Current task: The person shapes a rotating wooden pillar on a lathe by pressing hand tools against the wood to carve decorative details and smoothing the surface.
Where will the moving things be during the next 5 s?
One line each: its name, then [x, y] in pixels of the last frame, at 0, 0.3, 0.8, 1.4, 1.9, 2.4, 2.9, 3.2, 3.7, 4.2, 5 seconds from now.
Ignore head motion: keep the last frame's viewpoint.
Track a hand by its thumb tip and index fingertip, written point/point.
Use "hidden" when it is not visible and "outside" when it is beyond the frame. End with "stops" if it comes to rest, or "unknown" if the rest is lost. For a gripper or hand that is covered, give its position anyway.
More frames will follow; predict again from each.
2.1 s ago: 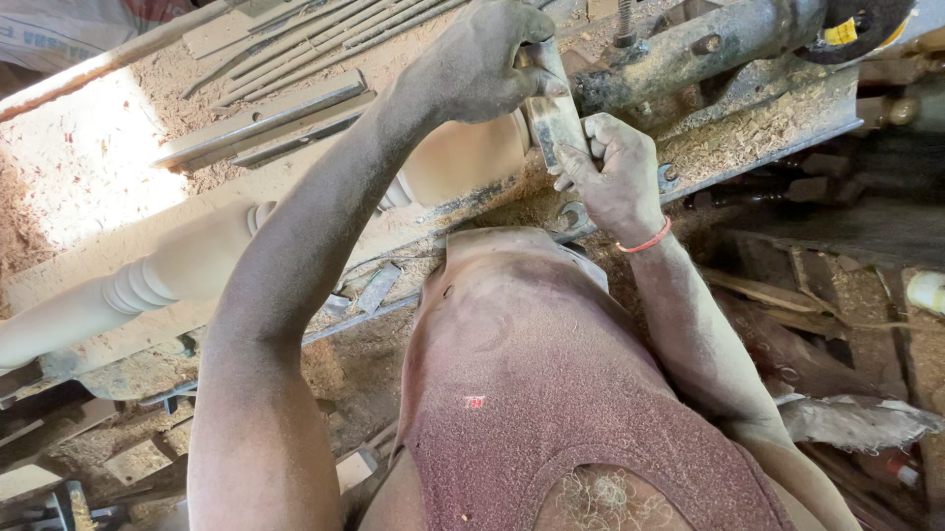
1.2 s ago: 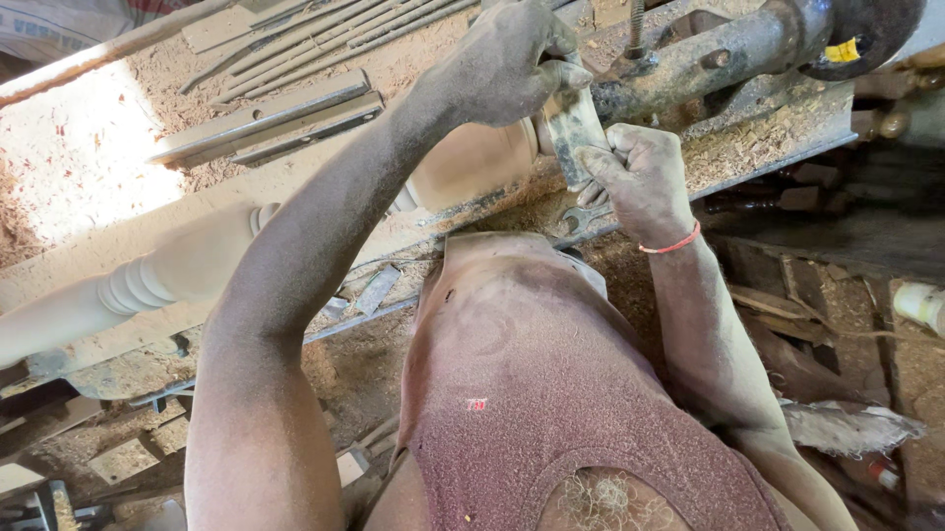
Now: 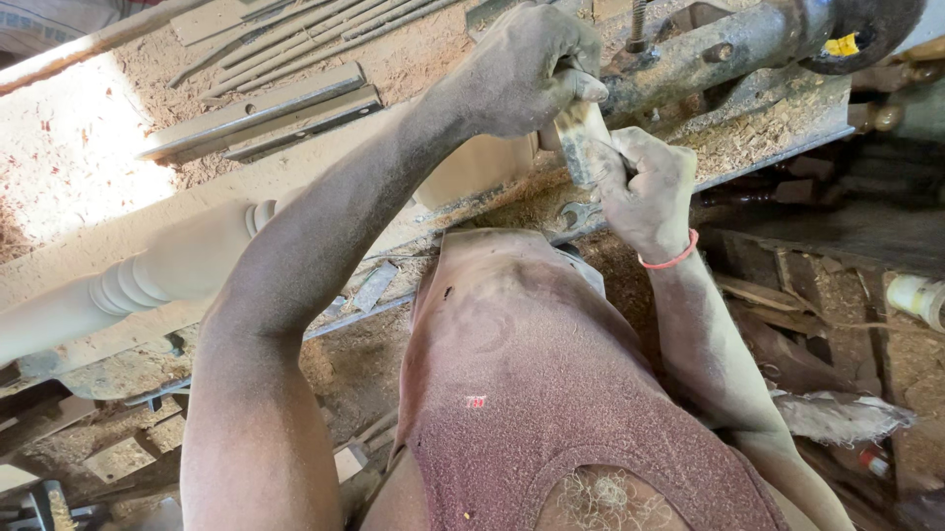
folded sandpaper strip: [583, 140] [567, 123] [546, 136] [539, 146] [535, 148] [530, 148] [529, 150] [529, 149] [532, 140] [534, 127] [558, 111]
left hand: [598, 85]/[579, 91] [559, 106]/[568, 91] [537, 122]/[552, 112] [531, 148]/[550, 129] [533, 132]/[531, 124] [520, 134]/[543, 120] [529, 126]/[547, 118] [515, 126]/[536, 127] [517, 129]/[543, 126] [509, 107]/[542, 102] [534, 104]/[530, 74]
right hand: [599, 141]/[600, 143] [568, 145]/[574, 145] [547, 154]/[544, 129] [542, 166]/[535, 137] [540, 169]/[533, 139] [539, 167]/[525, 142] [536, 165]/[526, 146] [537, 165]/[528, 147] [541, 161]/[527, 135] [544, 149]/[536, 138] [546, 140]/[560, 133]

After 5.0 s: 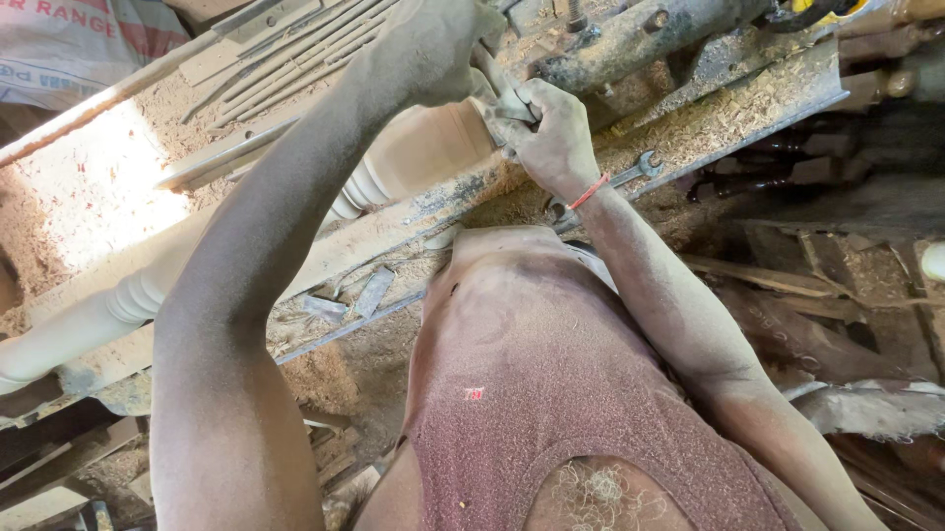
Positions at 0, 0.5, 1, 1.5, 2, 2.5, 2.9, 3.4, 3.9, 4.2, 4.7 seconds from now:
folded sandpaper strip: [502, 89] [499, 95] [502, 95] [499, 94] [532, 99] [527, 94] [551, 114] [522, 133] [499, 125] [494, 122] [491, 120]
left hand: [481, 86]/[472, 58] [472, 80]/[475, 66] [466, 77]/[468, 77] [463, 78]/[469, 74] [511, 84]/[499, 78] [518, 67]/[526, 55] [530, 82]/[520, 62] [518, 104]/[521, 76] [489, 118]/[487, 104] [486, 120]/[483, 102] [481, 115]/[483, 103]
right hand: [494, 116]/[506, 108] [494, 119]/[491, 74] [496, 120]/[497, 108] [495, 110]/[487, 80] [529, 111]/[534, 92] [548, 123]/[551, 106] [576, 112]/[556, 114] [520, 136]/[507, 138] [510, 149]/[505, 125] [509, 150]/[501, 122] [504, 148]/[497, 121]

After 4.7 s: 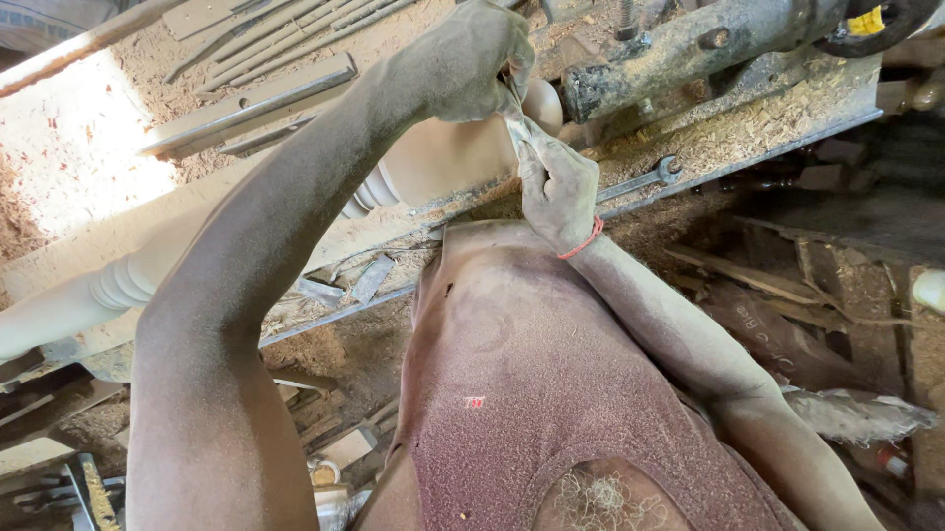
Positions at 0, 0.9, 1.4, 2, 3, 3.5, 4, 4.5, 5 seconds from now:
folded sandpaper strip: [515, 115] [514, 116] [512, 115] [514, 116] [519, 107] [530, 132] [557, 311] [863, 438] outside
left hand: [505, 108]/[509, 96] [498, 95]/[503, 92] [495, 94]/[508, 96] [500, 99]/[509, 94] [513, 111]/[512, 90] [520, 125]/[505, 123] [522, 350]/[545, 296] [529, 364]/[544, 330] [574, 370]/[576, 336]
right hand: [525, 147]/[522, 119] [520, 146]/[516, 115] [517, 145]/[515, 112] [515, 151]/[517, 120] [518, 145]/[520, 115] [531, 166]/[529, 138] [574, 331]/[573, 309] [835, 458]/[822, 459] outside

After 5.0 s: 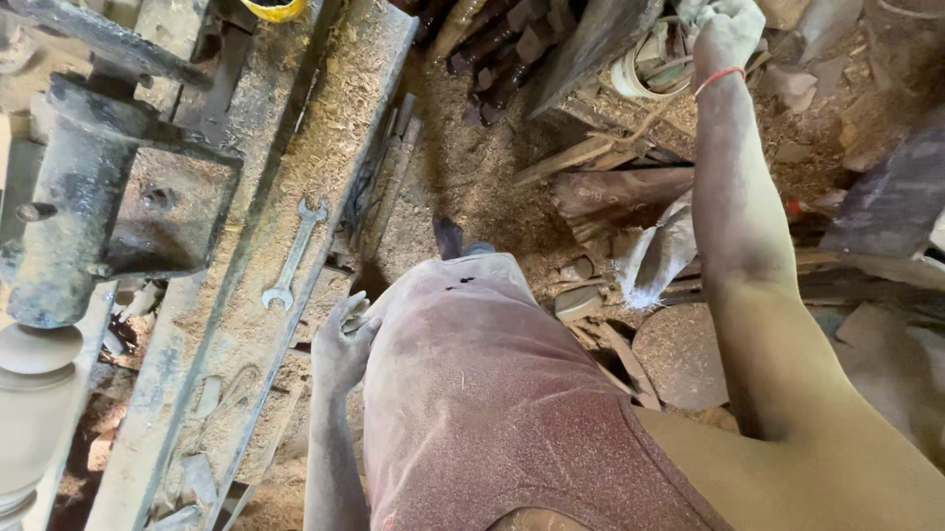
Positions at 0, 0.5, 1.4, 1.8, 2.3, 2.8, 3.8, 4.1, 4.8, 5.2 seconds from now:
small abrasive piece: hidden [650, 60] [321, 275] hidden hidden hidden [131, 385] [110, 373] [104, 362] [103, 348]
left hand: [377, 321]/[360, 294] [388, 313]/[373, 292] [344, 373]/[327, 364] [304, 422]/[290, 413] [289, 446]/[280, 437] [276, 444]/[264, 433] [132, 411]/[105, 400] [124, 401]/[79, 403] [118, 387]/[94, 381] [106, 361]/[109, 355]
right hand: [715, 16]/[714, 7] [652, 50]/[651, 92] [315, 278]/[312, 275] [245, 400]/[227, 409] [259, 371]/[250, 368] [275, 384]/[267, 383] [133, 361]/[125, 358] [115, 341]/[107, 339] stops

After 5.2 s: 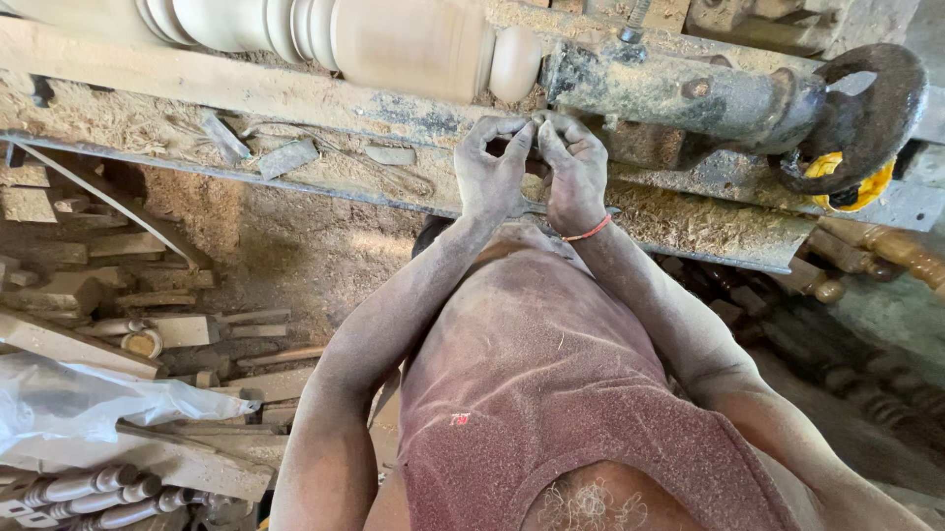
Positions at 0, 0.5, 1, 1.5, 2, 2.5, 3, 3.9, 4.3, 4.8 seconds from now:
small abrasive piece: [536, 122] [517, 115] [522, 118] [525, 113] [525, 110] [523, 102] [518, 94] [523, 99] [521, 92] [520, 80]
left hand: [529, 129]/[527, 126] [515, 120]/[522, 115] [519, 122]/[529, 114] [520, 117]/[529, 113] [520, 115]/[532, 106] [516, 106]/[528, 106] [513, 101]/[526, 100] [510, 104]/[524, 91] stops
right hand: [546, 129]/[537, 120] [537, 118]/[527, 109] [541, 121]/[534, 113] [541, 116]/[536, 107] [539, 117]/[534, 110] [538, 113]/[528, 108] [532, 106]/[520, 95] [531, 114]/[531, 101] [529, 110]/[523, 97] [528, 96]/[520, 84]

